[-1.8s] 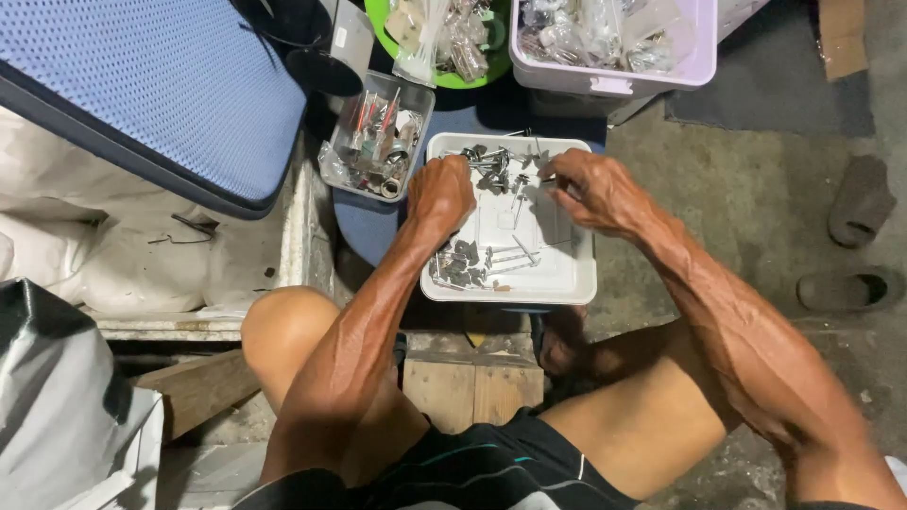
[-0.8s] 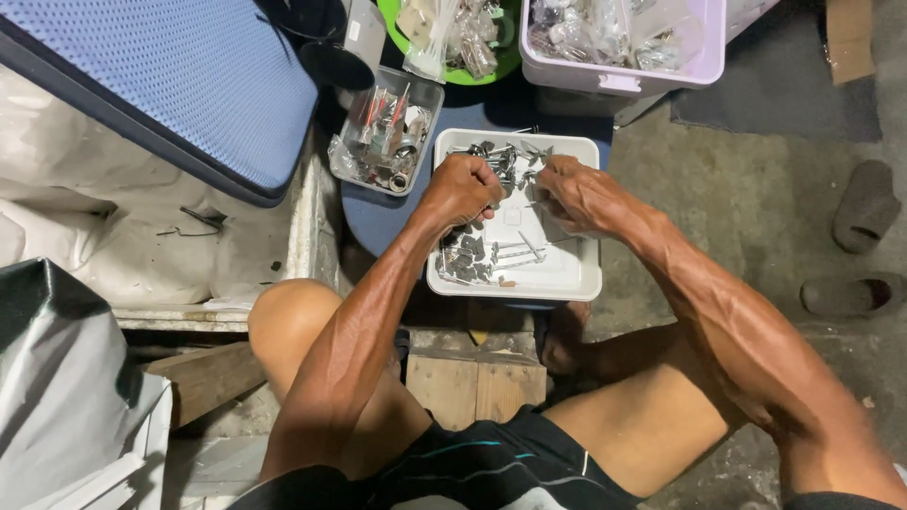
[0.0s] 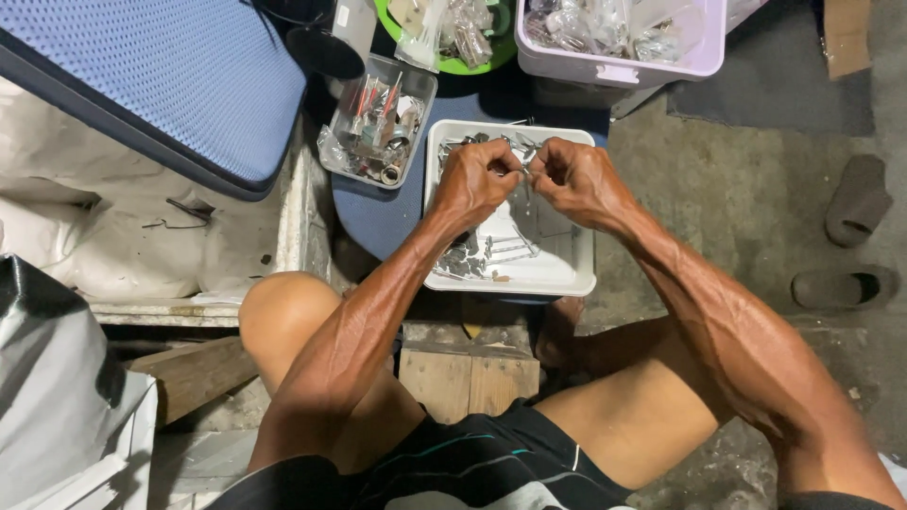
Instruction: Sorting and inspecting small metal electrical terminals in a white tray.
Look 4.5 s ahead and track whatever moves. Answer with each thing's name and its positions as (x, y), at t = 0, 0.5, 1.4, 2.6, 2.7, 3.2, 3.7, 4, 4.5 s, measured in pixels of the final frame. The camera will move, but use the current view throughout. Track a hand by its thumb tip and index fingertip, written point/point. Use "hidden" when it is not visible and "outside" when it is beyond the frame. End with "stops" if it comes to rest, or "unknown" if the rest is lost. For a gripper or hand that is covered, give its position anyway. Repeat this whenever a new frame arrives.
left hand: (516, 177)/(521, 170) (514, 167)/(516, 161) (479, 193)/(484, 199) (495, 190)/(501, 190) (506, 189)/(512, 182) (520, 191)/(528, 188) (523, 187)/(530, 180) (459, 191)/(462, 197) (455, 213)/(459, 213)
right hand: (534, 180)/(537, 177) (536, 178)/(520, 154) (565, 221)/(552, 205) (545, 217)/(549, 216) (542, 215)/(549, 214) (538, 205)/(546, 209) (539, 194)/(531, 183) (549, 222)/(538, 203) (546, 240)/(541, 230)

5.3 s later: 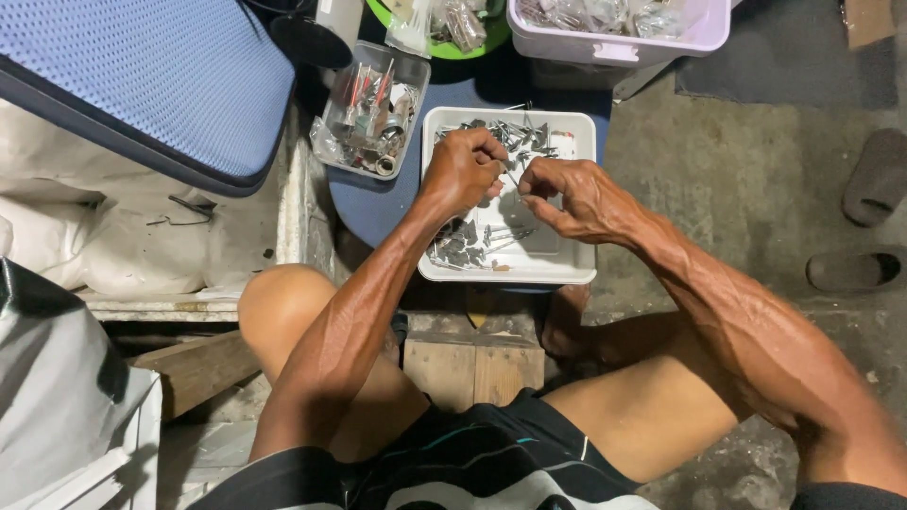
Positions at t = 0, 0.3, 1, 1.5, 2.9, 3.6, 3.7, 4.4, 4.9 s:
metal roofing nail: hidden hidden hidden hidden hidden (540, 156) (539, 156) (525, 170) hidden
left hand: (494, 167)/(503, 159) (495, 170)/(508, 161) (465, 156)/(474, 164) (464, 226)/(467, 227) (487, 189)/(485, 183) (507, 171)/(505, 174) (513, 172)/(513, 175) (520, 171)/(517, 168) (490, 142)/(493, 145)
right hand: (529, 201)/(532, 195) (531, 193)/(530, 185) (518, 213)/(508, 202) (530, 215)/(516, 207) (541, 182)/(535, 175) (546, 161)/(542, 144) (546, 160)/(542, 146) (527, 174)/(522, 159) (524, 238)/(508, 227)

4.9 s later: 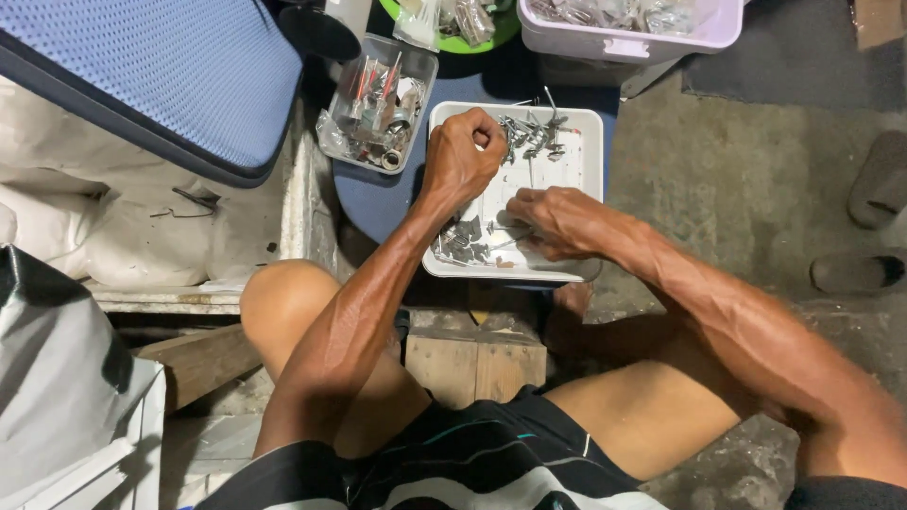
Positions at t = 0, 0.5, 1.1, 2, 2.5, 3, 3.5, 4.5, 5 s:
left hand: (497, 138)/(501, 141) (499, 136)/(504, 139) (518, 155)/(531, 141) (533, 179)/(525, 166) (491, 165)/(497, 166) (486, 166)/(490, 164) (508, 158)/(514, 153) (512, 156)/(505, 135) (512, 167)/(511, 158)
right hand: (530, 235)/(514, 224) (531, 181)/(542, 170) (552, 164)/(552, 159) (539, 189)/(539, 174) (570, 171)/(570, 159) (515, 172)/(516, 152) (536, 160)/(545, 150) (599, 139)/(580, 142) (554, 163)/(557, 144)

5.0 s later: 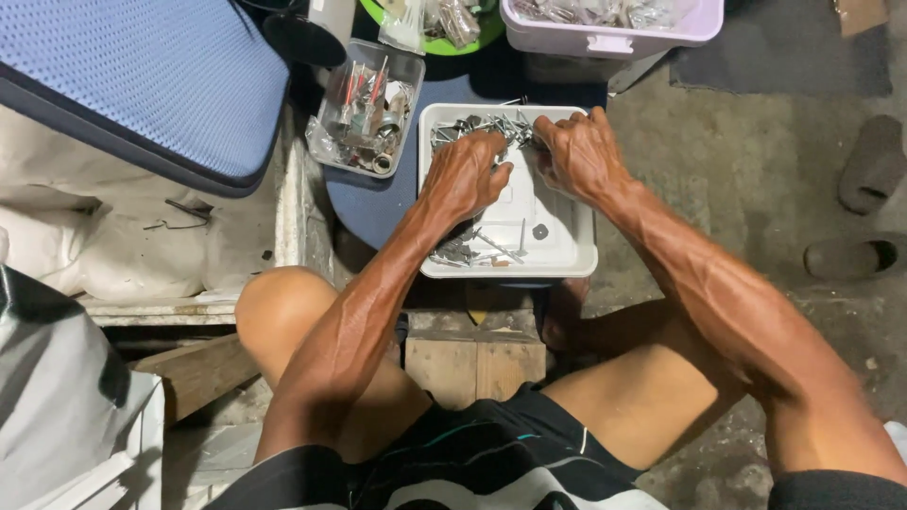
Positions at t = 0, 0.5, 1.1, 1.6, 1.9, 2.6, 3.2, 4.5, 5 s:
metal roofing nail: hidden (545, 165) (540, 161) (531, 172) (543, 184) (526, 179) hidden hidden hidden
left hand: (502, 167)/(501, 159) (521, 171)/(530, 165) (515, 179)/(513, 187) (514, 190)/(516, 192) (539, 198)/(545, 178) (544, 188)/(541, 168) (505, 189)/(497, 186) (520, 159)/(529, 147) (481, 170)/(477, 173)
right hand: (544, 162)/(546, 142) (556, 168)/(552, 152) (551, 163)/(548, 150) (543, 172)/(548, 165) (551, 179)/(557, 175) (541, 179)/(542, 169) (570, 182)/(574, 176) (543, 165)/(545, 152) (550, 181)/(550, 173)

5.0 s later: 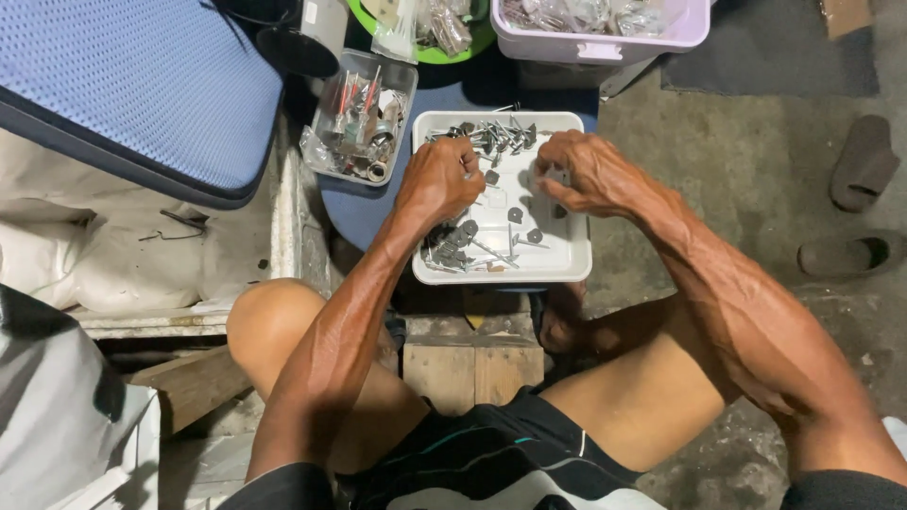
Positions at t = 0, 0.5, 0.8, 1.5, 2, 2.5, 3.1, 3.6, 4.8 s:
metal roofing nail: hidden hidden (523, 156) (536, 149) (527, 171) (538, 181) hidden hidden hidden
metal roofing nail: hidden hidden hidden hidden hidden hidden hidden (544, 164) (536, 185)
left hand: (475, 176)/(472, 180) (481, 179)/(474, 178) (485, 168)/(490, 155) (508, 169)/(515, 172) (504, 184)/(499, 187) (486, 183)/(488, 186) (486, 164)/(484, 157) (513, 186)/(511, 192) (535, 196)/(531, 146)
right hand: (544, 186)/(544, 178) (538, 151)/(533, 143) (527, 161)/(534, 151) (557, 149)/(551, 129) (527, 182)/(526, 163) (550, 186)/(547, 173) (528, 159)/(520, 152) (550, 172)/(541, 157) (548, 194)/(546, 188)

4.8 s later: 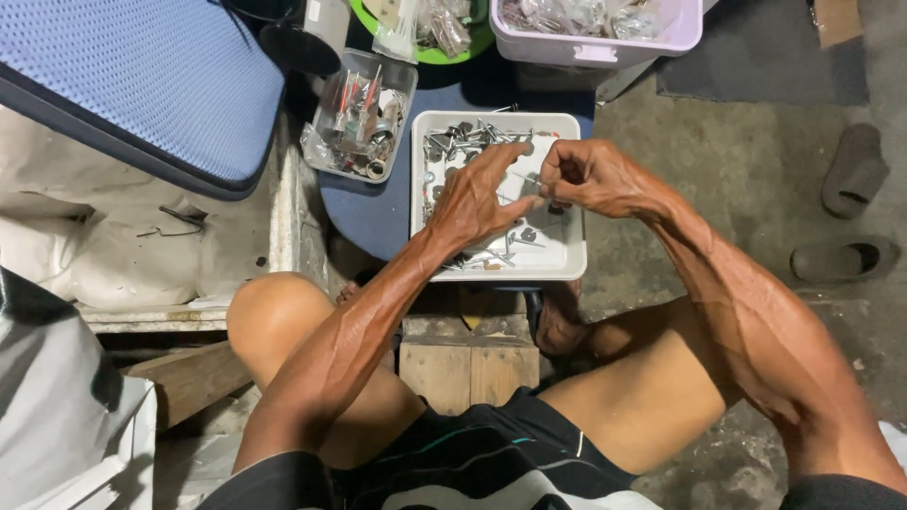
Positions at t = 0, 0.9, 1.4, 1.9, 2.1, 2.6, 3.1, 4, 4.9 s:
metal roofing nail: (534, 183) (529, 203) hidden hidden hidden hidden hidden hidden hidden
left hand: (533, 193)/(530, 144) (524, 212)/(516, 202) (480, 159)/(473, 164) (490, 163)/(490, 160) (493, 169)/(493, 167) (518, 170)/(525, 170) (520, 163)/(518, 177) (512, 188)/(506, 184) (485, 180)/(473, 175)
right hand: (546, 192)/(544, 186) (549, 201)/(550, 199) (520, 157)/(523, 139) (525, 161)/(527, 147) (523, 157)/(515, 148) (553, 152)/(546, 146) (548, 159)/(546, 141) (544, 162)/(543, 153) (516, 142)/(512, 139)

